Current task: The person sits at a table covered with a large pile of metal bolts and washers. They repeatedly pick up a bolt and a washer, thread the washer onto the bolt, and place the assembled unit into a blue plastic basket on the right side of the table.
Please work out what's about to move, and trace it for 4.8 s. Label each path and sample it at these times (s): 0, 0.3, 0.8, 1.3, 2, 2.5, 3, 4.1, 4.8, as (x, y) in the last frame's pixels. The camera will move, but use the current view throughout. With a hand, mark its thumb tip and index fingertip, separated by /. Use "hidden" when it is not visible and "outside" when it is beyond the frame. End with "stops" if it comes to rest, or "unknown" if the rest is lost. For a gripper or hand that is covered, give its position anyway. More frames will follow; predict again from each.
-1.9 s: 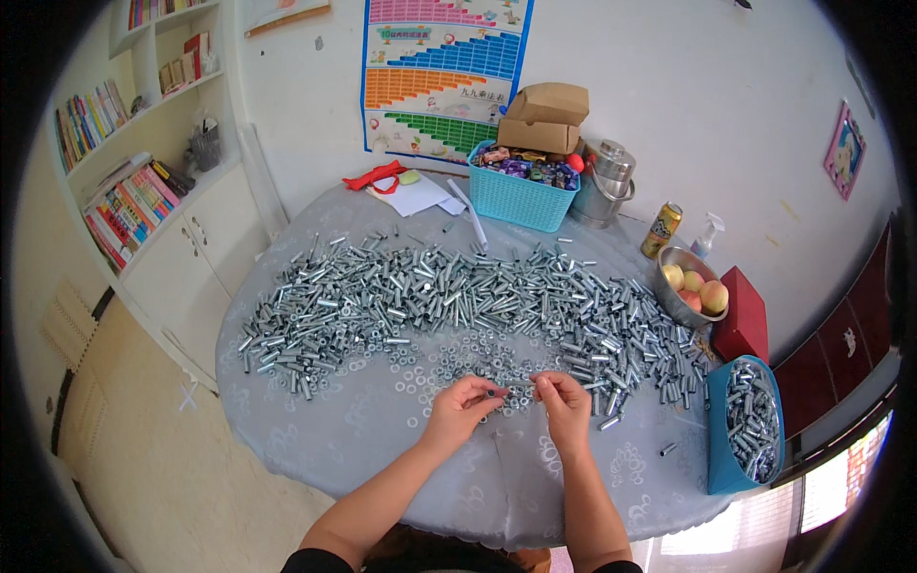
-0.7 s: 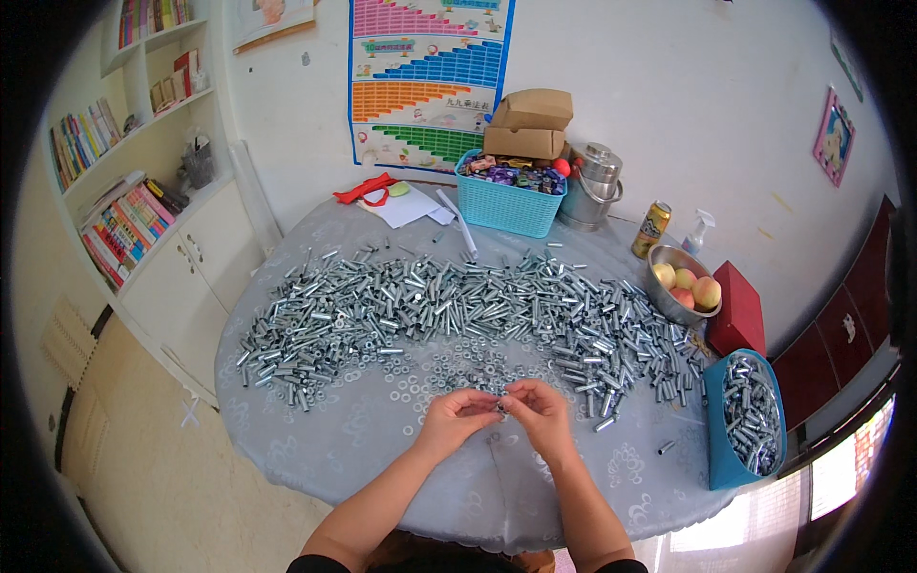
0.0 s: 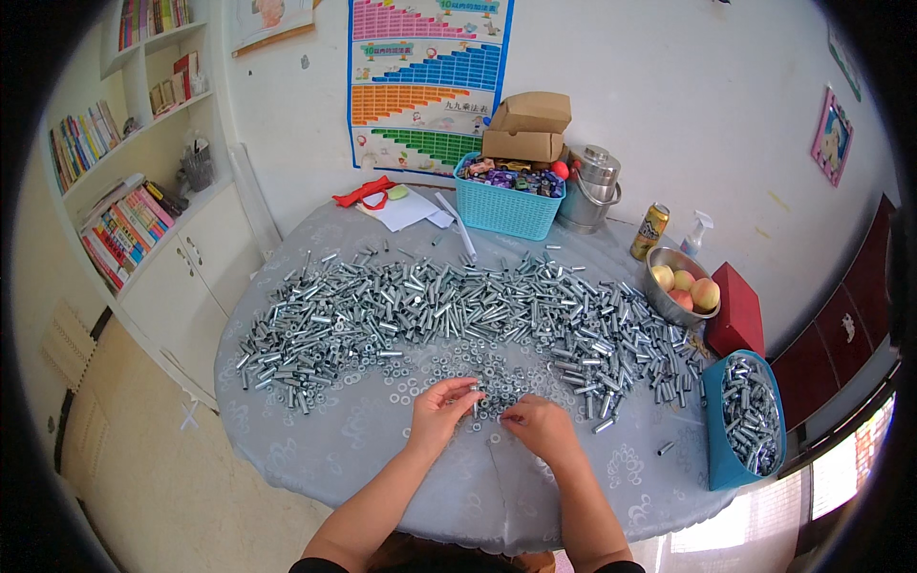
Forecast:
small metal washer: (500, 420) (500, 420) (497, 419) (489, 409) (499, 395) hidden hidden hidden hidden
small metal washer: hidden hidden hidden hidden hidden (488, 439) (504, 397) (496, 399) hidden
left hand: (475, 395)/(474, 381) (472, 394)/(473, 381) (469, 391)/(469, 379) (467, 391)/(464, 389) (469, 395)/(471, 393) (457, 387)/(459, 385) (468, 393)/(469, 393) (470, 396)/(471, 395) (455, 385)/(455, 387)
right hand: (509, 423)/(508, 415) (506, 422)/(508, 416) (504, 421)/(509, 413) (496, 413)/(498, 406) (504, 405)/(502, 390) (492, 444)/(492, 435) (509, 399)/(513, 390) (505, 403)/(505, 394) (485, 445)/(486, 435)

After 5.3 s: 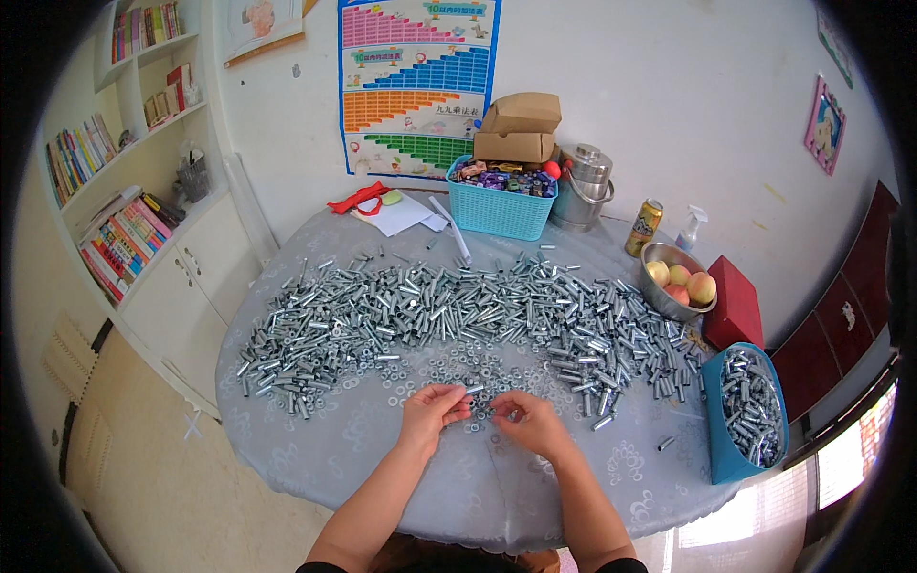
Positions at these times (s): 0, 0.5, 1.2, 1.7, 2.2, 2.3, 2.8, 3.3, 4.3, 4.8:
silver sleeve bolt: (474, 390) (474, 389) (484, 397) (476, 389) (474, 390) (475, 392) (483, 399) (484, 398) (489, 404) (480, 395)
small metal washer: hidden (480, 427) (497, 394) hidden hidden hidden hidden hidden hidden hidden
small metal nut: hidden hidden hidden (475, 432) (505, 391) (512, 387) (499, 399) (498, 398) (505, 406) (499, 392)
right hand: (499, 421)/(496, 408) (488, 432)/(488, 423) (501, 400)/(504, 388) (480, 435)/(481, 423) (502, 401)/(505, 389) (508, 398)/(511, 385) (504, 401)/(508, 393) (502, 401)/(504, 397) (506, 402)/(505, 410) (510, 394)/(498, 402)

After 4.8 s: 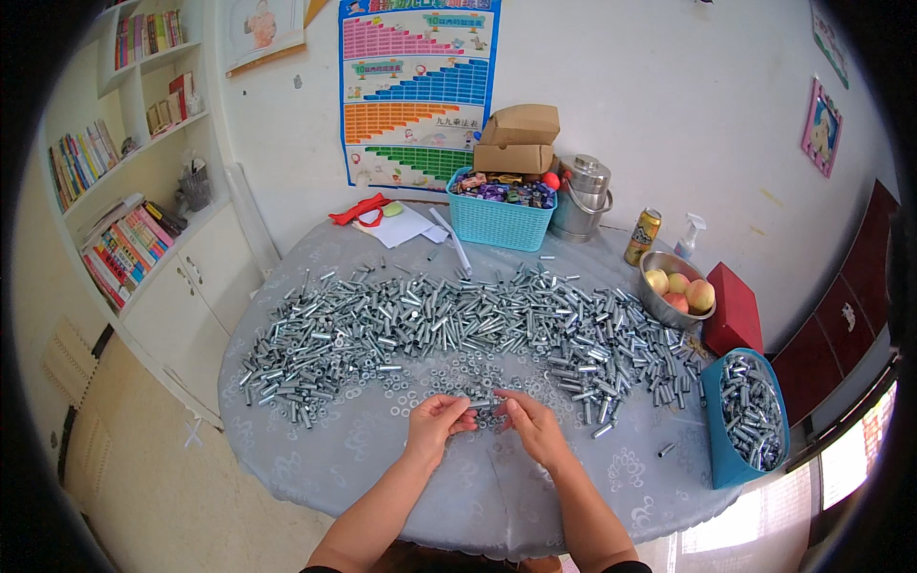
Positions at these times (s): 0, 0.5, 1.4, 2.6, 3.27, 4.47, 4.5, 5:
silver sleeve bolt: (481, 404) (479, 408) (555, 372) hidden hidden hidden hidden hidden
handful of silver bolts: hidden hidden hidden (597, 410) (608, 421) (775, 414) (771, 409) hidden
handful of silver bolts: hidden hidden hidden (583, 359) (560, 367) (682, 369) (697, 368) (735, 366)
left hand: (464, 400)/(463, 403) (462, 401)/(462, 402) (493, 419)/(497, 406) (577, 382)/(582, 359) (561, 378)/(558, 363) (685, 381)/(678, 368) (696, 381)/(690, 368) (735, 372)/(741, 357)
right hand: (511, 403)/(499, 411) (512, 399)/(499, 410) (555, 384)/(556, 380) (595, 405)/(610, 412) (600, 431)/(606, 416) (770, 415)/(777, 409) (768, 414)/(775, 408) (771, 434)/(775, 425)

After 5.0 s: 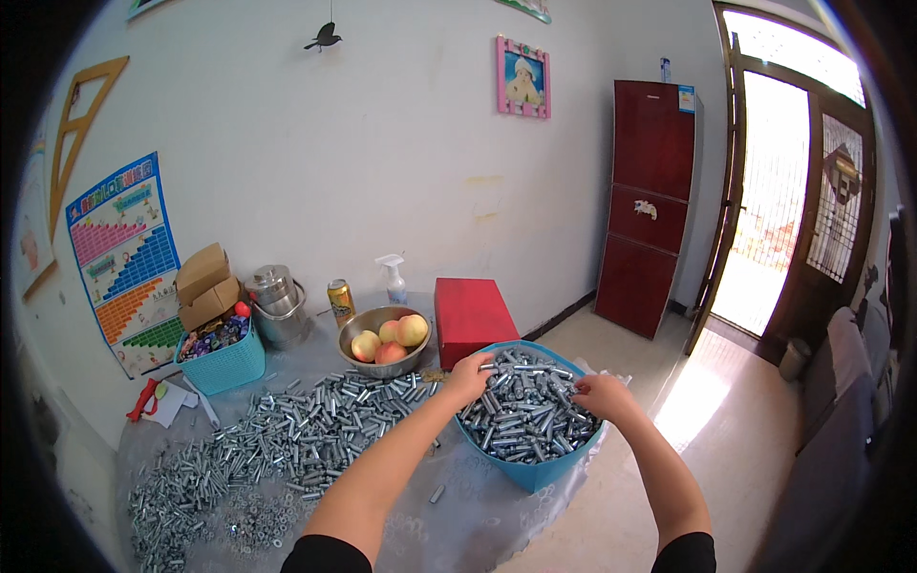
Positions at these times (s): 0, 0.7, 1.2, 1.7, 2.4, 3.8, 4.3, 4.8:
handful of silver bolts: hidden hidden (356, 437) (384, 443) (401, 463) (536, 391) hidden hidden
handful of silver bolts: hidden hidden (318, 464) (320, 473) (320, 484) (328, 502) (348, 446) (510, 390)
left hand: (491, 373)/(491, 355) (323, 465)/(326, 441) (323, 477)/(322, 459) (320, 481)/(319, 473) (330, 494)/(318, 482) (331, 510)/(333, 499) (365, 459)/(359, 453) (522, 401)/(514, 387)
right hand: (574, 400)/(578, 386) (410, 472)/(406, 457) (348, 446)/(362, 436) (383, 457)/(382, 445) (385, 472)/(396, 465) (522, 400)/(535, 397) (551, 401)/(558, 387) (559, 427)/(561, 411)

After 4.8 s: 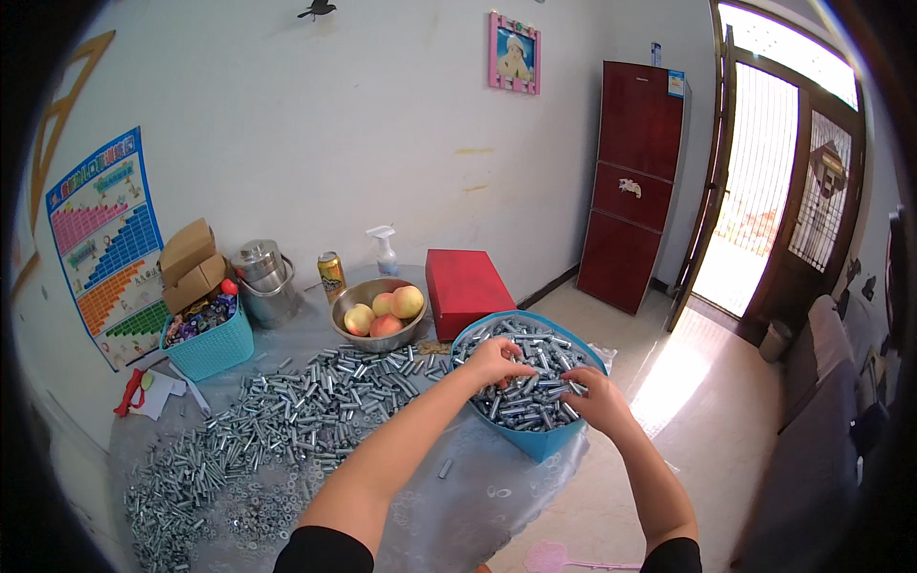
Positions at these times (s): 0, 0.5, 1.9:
left hand: (527, 370)/(517, 357) (503, 414)/(507, 372) (317, 473)/(308, 472)
right hand: (566, 395)/(567, 379) (527, 413)/(529, 376) (365, 474)/(365, 458)

